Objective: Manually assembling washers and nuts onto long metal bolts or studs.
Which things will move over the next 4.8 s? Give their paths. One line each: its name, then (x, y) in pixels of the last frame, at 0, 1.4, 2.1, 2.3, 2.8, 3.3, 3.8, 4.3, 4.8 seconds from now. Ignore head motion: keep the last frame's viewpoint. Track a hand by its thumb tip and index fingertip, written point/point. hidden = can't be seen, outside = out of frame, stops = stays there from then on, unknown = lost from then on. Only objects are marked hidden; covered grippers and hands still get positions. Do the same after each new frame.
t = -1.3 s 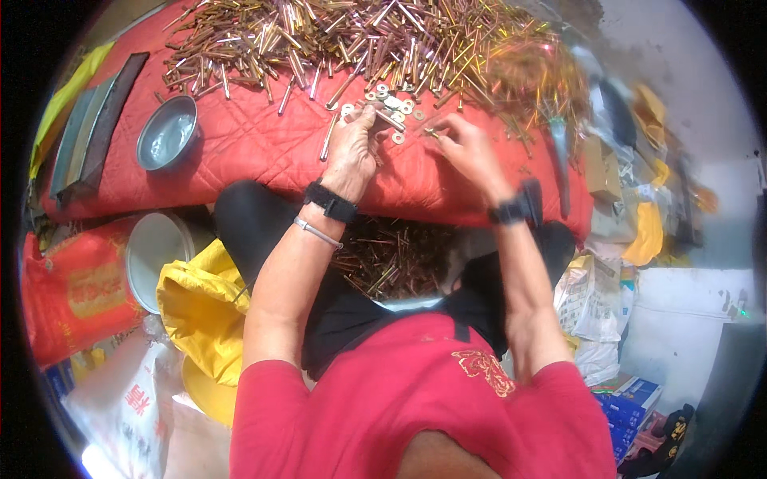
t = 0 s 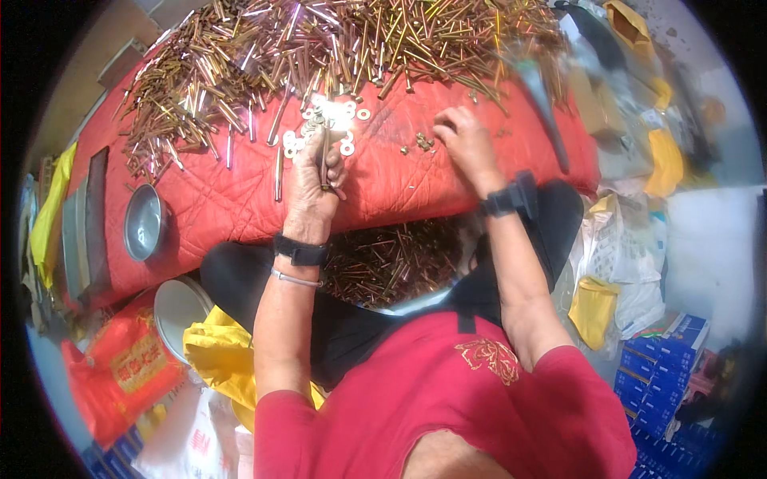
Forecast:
metal anchor sleeve: (325, 162) (373, 152) (375, 154) (378, 158) (379, 158) (380, 162) (402, 239) hidden hidden
metal anchor sleeve: (279, 172) (279, 172) (279, 172) (279, 172) (279, 172) (279, 172) (275, 160) (271, 149) (294, 139)
long brass-colored bolt: (324, 141) (392, 139) (390, 144) (393, 147) (395, 146) (393, 154) (407, 259) hidden hidden
long brass-colored bolt: hidden hidden hidden hidden hidden hidden hidden (418, 81) (376, 122)
left hand: (317, 131)/(336, 132) (377, 147)/(388, 159) (378, 151)/(390, 163) (381, 152)/(393, 164) (381, 150)/(393, 163) (382, 152)/(392, 168) (313, 131)/(318, 133) (287, 153)/(273, 156) (293, 121)/(305, 115)
right hand: (440, 126)/(439, 121) (400, 118)/(395, 114) (395, 125)/(389, 100) (395, 128)/(388, 100) (395, 128)/(389, 100) (398, 139)/(382, 115) (413, 145)/(402, 127) (422, 86)/(428, 78) (389, 126)/(382, 121)

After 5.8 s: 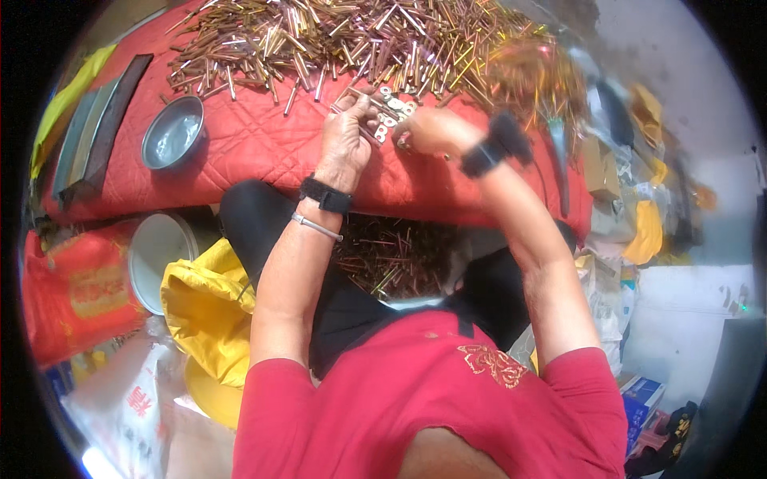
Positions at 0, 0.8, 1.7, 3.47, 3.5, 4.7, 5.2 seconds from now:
metal anchor sleeve: (374, 104) (431, 135) (418, 146) (449, 147) (449, 146) (454, 165) (461, 165)
long brass-colored bolt: (401, 135) (450, 139) (415, 162) (455, 142) (456, 141) (463, 162) (470, 163)
flat metal washer: (399, 139) (445, 133) (421, 164) hidden hidden hidden hidden
small hex nut: hidden hidden hidden (479, 135) (480, 135) (470, 161) (478, 162)
left hand: (363, 91)/(369, 87) (422, 133)/(431, 144) (399, 126)/(402, 134) (442, 145)/(441, 167) (442, 145)/(441, 167) (450, 161)/(445, 182) (458, 163)/(449, 186)
right hand: (413, 140)/(403, 141) (459, 145)/(452, 132) (450, 118)/(441, 115) (481, 140)/(481, 131) (484, 139)/(483, 130) (475, 163)/(476, 159) (478, 158)/(471, 152)

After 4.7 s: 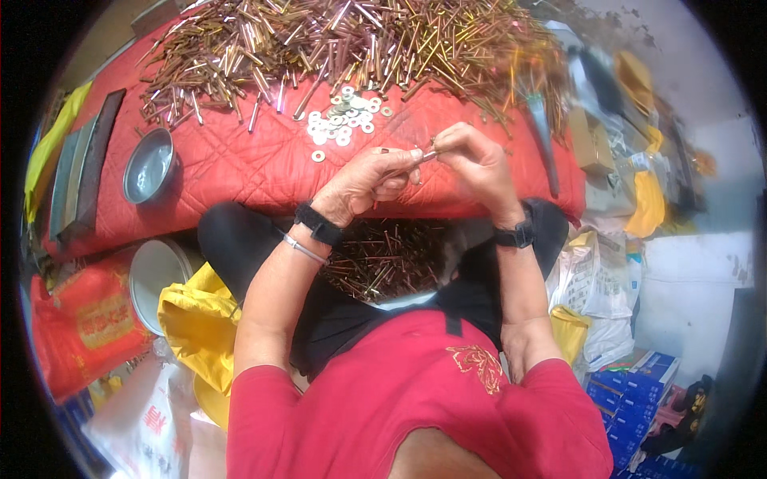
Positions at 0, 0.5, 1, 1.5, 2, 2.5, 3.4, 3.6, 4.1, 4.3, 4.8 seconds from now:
left hand: (416, 155)/(413, 178) (423, 156)/(417, 181) (424, 159)/(412, 176) (420, 155)/(415, 177) (426, 160)/(411, 178) (419, 157)/(410, 177) (420, 154)/(410, 176) (422, 155)/(411, 179) (418, 157)/(409, 181) (420, 160)/(401, 176) (351, 127)/(352, 118)
right hand: (442, 153)/(443, 150) (444, 148)/(437, 143) (444, 149)/(437, 145) (444, 158)/(440, 151) (443, 149)/(440, 158) (435, 137)/(427, 119) (432, 139)/(434, 113) (433, 141)/(433, 120) (431, 144)/(424, 122) (425, 149)/(417, 127) (460, 90)/(465, 85)

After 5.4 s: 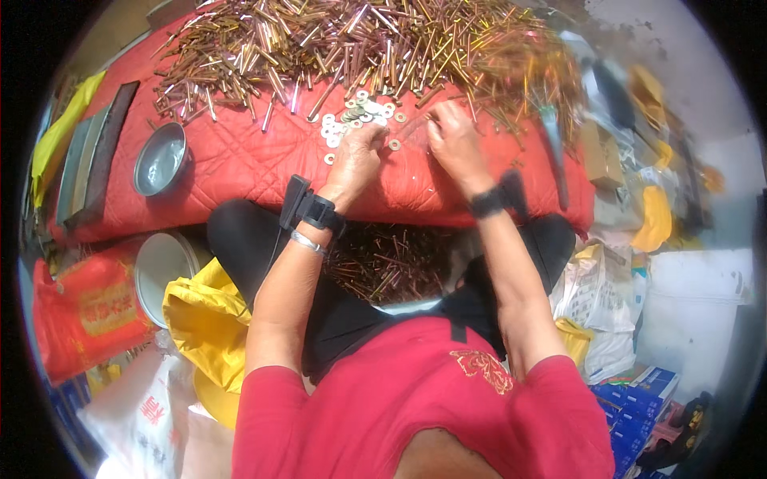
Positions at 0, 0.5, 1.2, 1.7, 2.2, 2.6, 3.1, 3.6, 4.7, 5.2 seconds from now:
metal anchor sleeve: (374, 141) (353, 119) (362, 116) (388, 139) (378, 135) (353, 140) (390, 140) (412, 153) (413, 159) (411, 163)
long brass-colored bolt: (415, 126) (408, 149) (409, 143) (417, 138) (395, 144) (355, 116) (408, 128) (426, 146) (427, 154) (424, 158)
flat metal washer: (394, 145) (398, 146) (404, 147) (407, 139) (394, 144) (350, 167) hidden hidden hidden hidden
left hand: (376, 141)/(386, 133) (355, 110)/(356, 104) (349, 109)/(356, 103) (395, 137)/(398, 144) (360, 120)/(364, 120) (351, 119)/(362, 123) (389, 135)/(397, 136) (414, 149)/(416, 155) (417, 157)/(418, 163) (416, 158)/(418, 165)
right hand: (429, 125)/(432, 118) (409, 151)/(409, 146) (411, 143)/(406, 137) (430, 142)/(423, 133) (405, 142)/(404, 136) (447, 135)/(445, 130) (454, 149)/(454, 144) (439, 137)/(437, 135) (438, 139)/(437, 114) (433, 142)/(436, 115)

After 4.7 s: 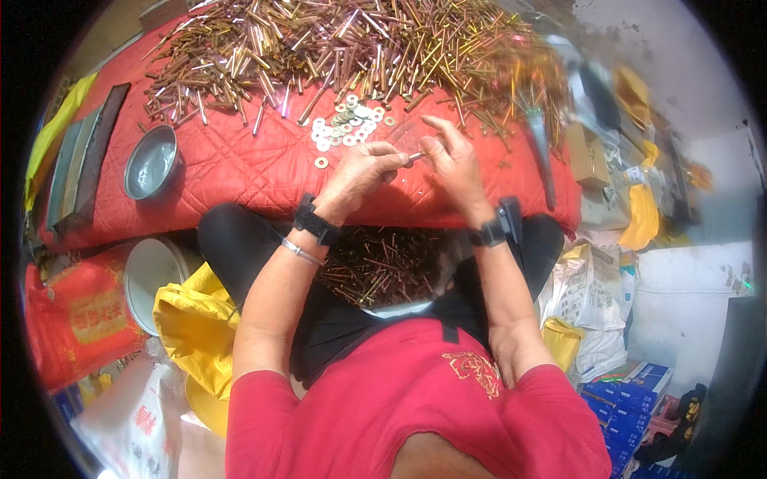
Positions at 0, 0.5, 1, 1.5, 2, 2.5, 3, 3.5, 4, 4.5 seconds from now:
metal anchor sleeve: (312, 104) (312, 104) (312, 104) (312, 104) (314, 105) (317, 106) (325, 117) (326, 106) (360, 114) (371, 124)
long brass-colored bolt: hidden hidden hidden hidden (459, 109) (415, 143) (372, 164) (360, 154) (392, 131) (398, 132)
flat metal washer: hidden hidden hidden hidden (352, 163) (352, 163) (357, 162) (361, 161) (385, 124) hidden
left hand: (406, 158)/(408, 165) (406, 160)/(407, 166) (403, 160)/(405, 169) (399, 161)/(399, 167) (325, 110)/(317, 103) (322, 116)/(323, 113) (327, 102)/(327, 105) (318, 101)/(324, 102) (346, 108)/(351, 107) (378, 134)/(382, 131)
right hand: (427, 141)/(426, 117) (422, 144)/(425, 117) (422, 144)/(424, 121) (414, 145)/(408, 128) (457, 114)/(470, 105) (436, 142)/(422, 130) (374, 167)/(370, 160) (365, 156)/(363, 157) (397, 136)/(393, 127) (384, 111)/(392, 102)

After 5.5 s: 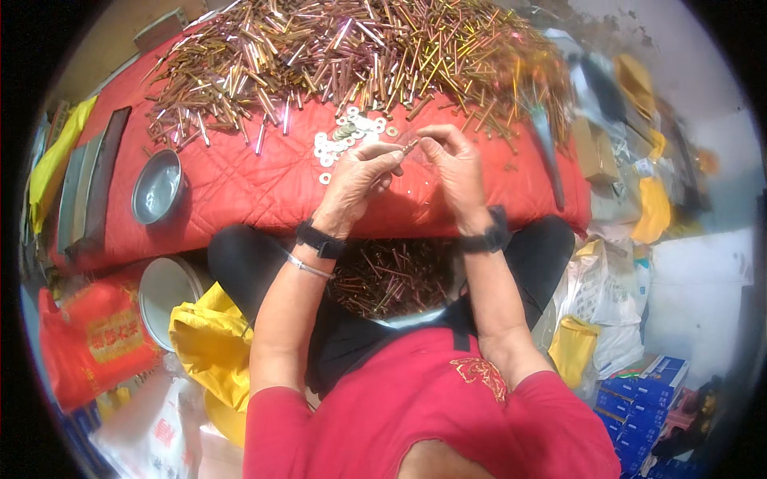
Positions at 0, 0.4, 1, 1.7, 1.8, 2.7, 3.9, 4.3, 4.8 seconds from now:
long brass-colored bolt: (410, 146) (410, 155) (412, 152) (413, 159) (408, 162) (418, 172) hidden hidden hidden
left hand: (398, 155)/(403, 152) (400, 159)/(402, 161) (398, 160)/(399, 161) (401, 161)/(401, 163) (399, 160)/(400, 163) (409, 174)/(408, 177) (263, 63)/(236, 61) (274, 94)/(264, 73) (258, 72)/(251, 69)
right hand: (426, 138)/(421, 134) (423, 143)/(420, 148) (423, 138)/(422, 111) (419, 145)/(421, 119) (416, 146)/(418, 119) (429, 167)/(416, 150) (456, 178)/(455, 173) (470, 148)/(468, 142) (466, 138)/(468, 133)

